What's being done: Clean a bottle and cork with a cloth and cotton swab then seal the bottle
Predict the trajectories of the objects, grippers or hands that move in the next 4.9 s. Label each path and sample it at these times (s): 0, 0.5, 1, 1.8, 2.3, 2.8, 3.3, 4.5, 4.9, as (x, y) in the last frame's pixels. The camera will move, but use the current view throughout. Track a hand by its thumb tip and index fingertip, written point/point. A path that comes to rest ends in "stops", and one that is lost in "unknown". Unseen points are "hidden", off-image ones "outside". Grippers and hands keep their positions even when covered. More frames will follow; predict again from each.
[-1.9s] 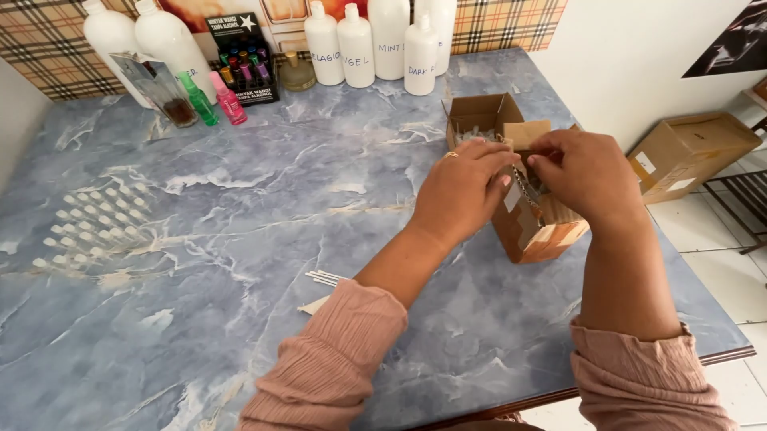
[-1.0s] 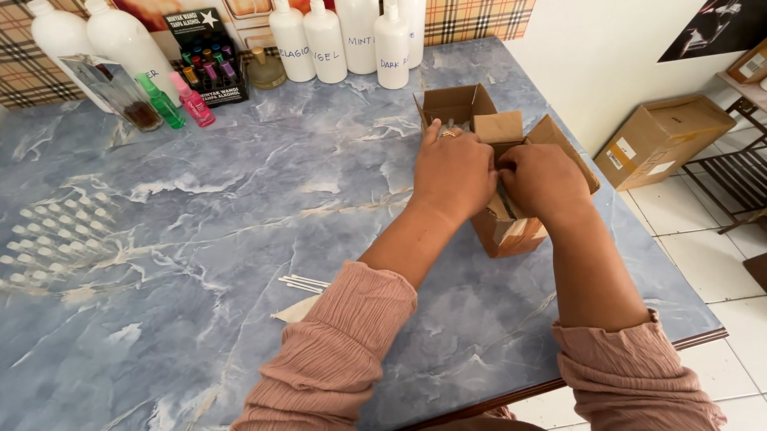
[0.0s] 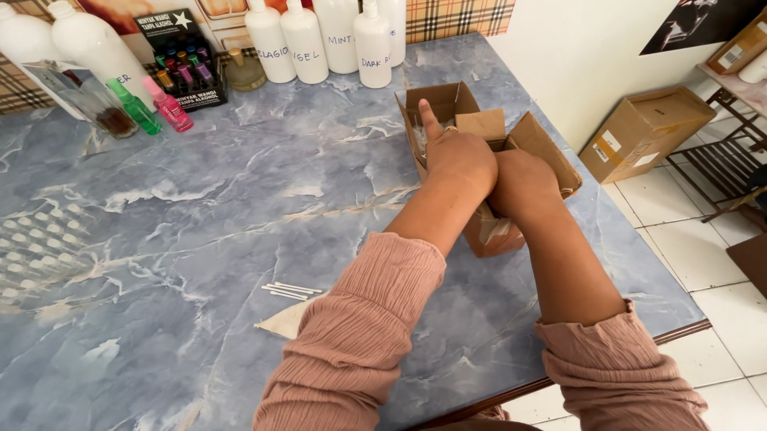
small clear glass vial: hidden hidden hidden (308, 219) (295, 218) (292, 209) (284, 208) (292, 211) (294, 212)
left hand: (470, 159)/(463, 168) (470, 163)/(472, 168) (461, 167)/(469, 147) (322, 226)/(314, 202) (306, 222)/(290, 196) (293, 216)/(276, 195) (286, 215)/(270, 193) (296, 220)/(285, 194) (301, 221)/(286, 194)
right hand: (496, 193)/(501, 197) (496, 179)/(493, 168) (471, 150)/(472, 116) (328, 215)/(324, 196) (304, 216)/(302, 201) (307, 211)/(303, 196) (306, 209)/(297, 201) (306, 214)/(305, 204) (308, 209)/(308, 197)

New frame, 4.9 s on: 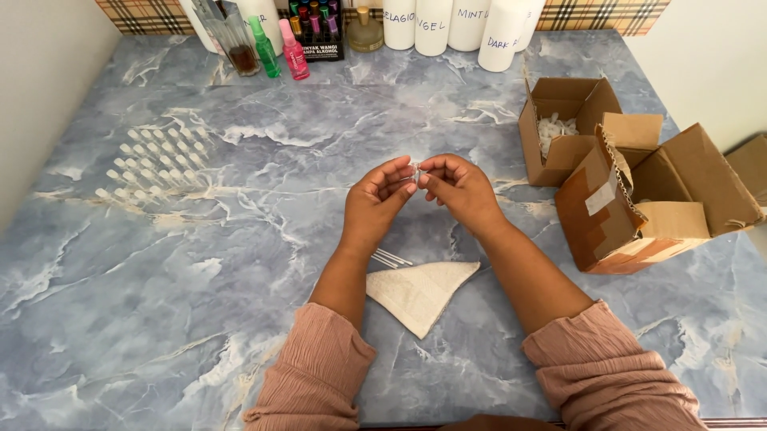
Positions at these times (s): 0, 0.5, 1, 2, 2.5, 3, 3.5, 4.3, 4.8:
white folded cloth: (419, 293) (419, 293) (419, 293) (419, 293) (419, 293) (414, 300) (430, 220) (436, 194) (437, 194)
left hand: (415, 187)/(406, 157) (414, 186)/(407, 158) (413, 186)/(409, 160) (417, 187)/(407, 161) (416, 185)/(406, 158) (413, 184)/(403, 159) (426, 192)/(418, 165) stops
right hand: (422, 177)/(422, 166) (420, 178)/(419, 170) (420, 180)/(419, 175) (421, 179)/(418, 174) (447, 220)/(448, 218) (442, 277)/(434, 272) (446, 192)/(439, 187) (434, 173)/(478, 163) (434, 170)/(474, 164)

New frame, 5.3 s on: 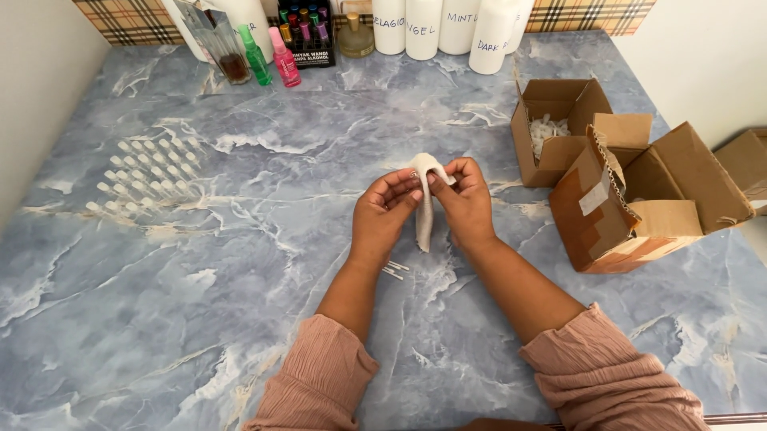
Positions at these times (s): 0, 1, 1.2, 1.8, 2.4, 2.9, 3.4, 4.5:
white folded cloth: (424, 195) (421, 202) (426, 202) (417, 201) (415, 201) (412, 206) (413, 212) (418, 211)
left hand: (420, 194)/(410, 170) (412, 186)/(400, 165) (413, 186)/(401, 165) (412, 188)/(402, 166) (414, 192)/(410, 166) (411, 190)/(405, 166) (409, 191)/(403, 168) (403, 186)/(400, 168)
right hand: (433, 175)/(448, 172) (420, 183)/(454, 159) (424, 180)/(466, 166) (419, 178)/(415, 165) (417, 178)/(419, 169) (419, 177)/(418, 175) (420, 179)/(418, 173) (418, 175)/(414, 168)

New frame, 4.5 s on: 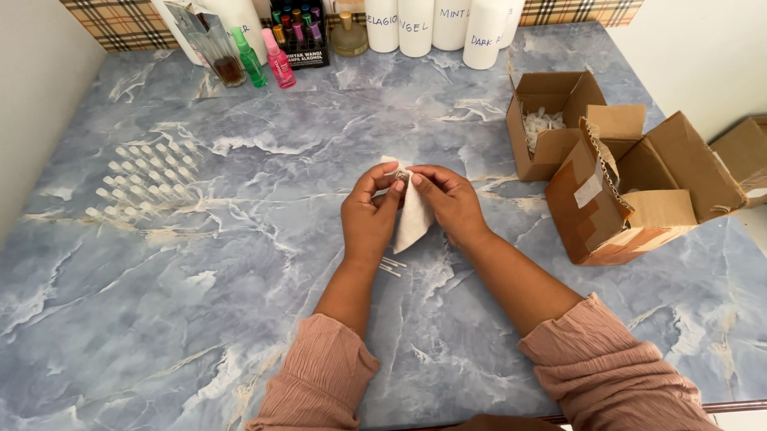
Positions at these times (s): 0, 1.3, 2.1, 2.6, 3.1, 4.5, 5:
right hand: (411, 172)/(407, 166) (411, 182)/(407, 167) (405, 191)/(404, 176) (409, 182)/(410, 168) (410, 177)/(412, 164) (404, 181)/(407, 165) (405, 185)/(402, 170)

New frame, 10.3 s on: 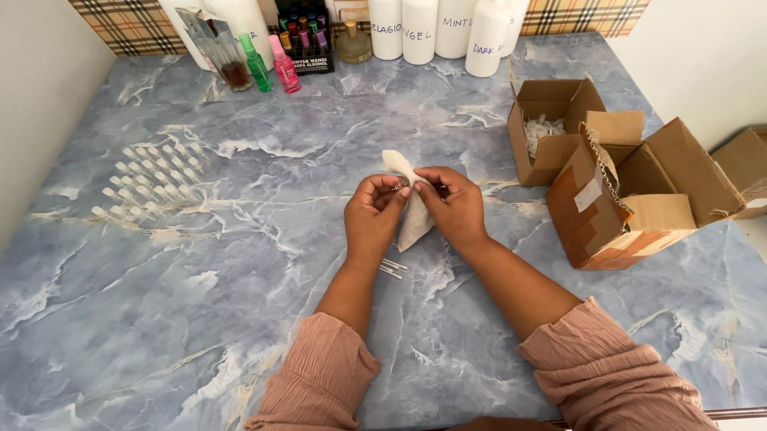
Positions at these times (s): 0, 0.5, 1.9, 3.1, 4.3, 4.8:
right hand: (417, 184)/(416, 171) (414, 185)/(411, 167) (413, 186)/(405, 170) (409, 188)/(404, 172) (410, 184)/(414, 174) (407, 180)/(400, 166)

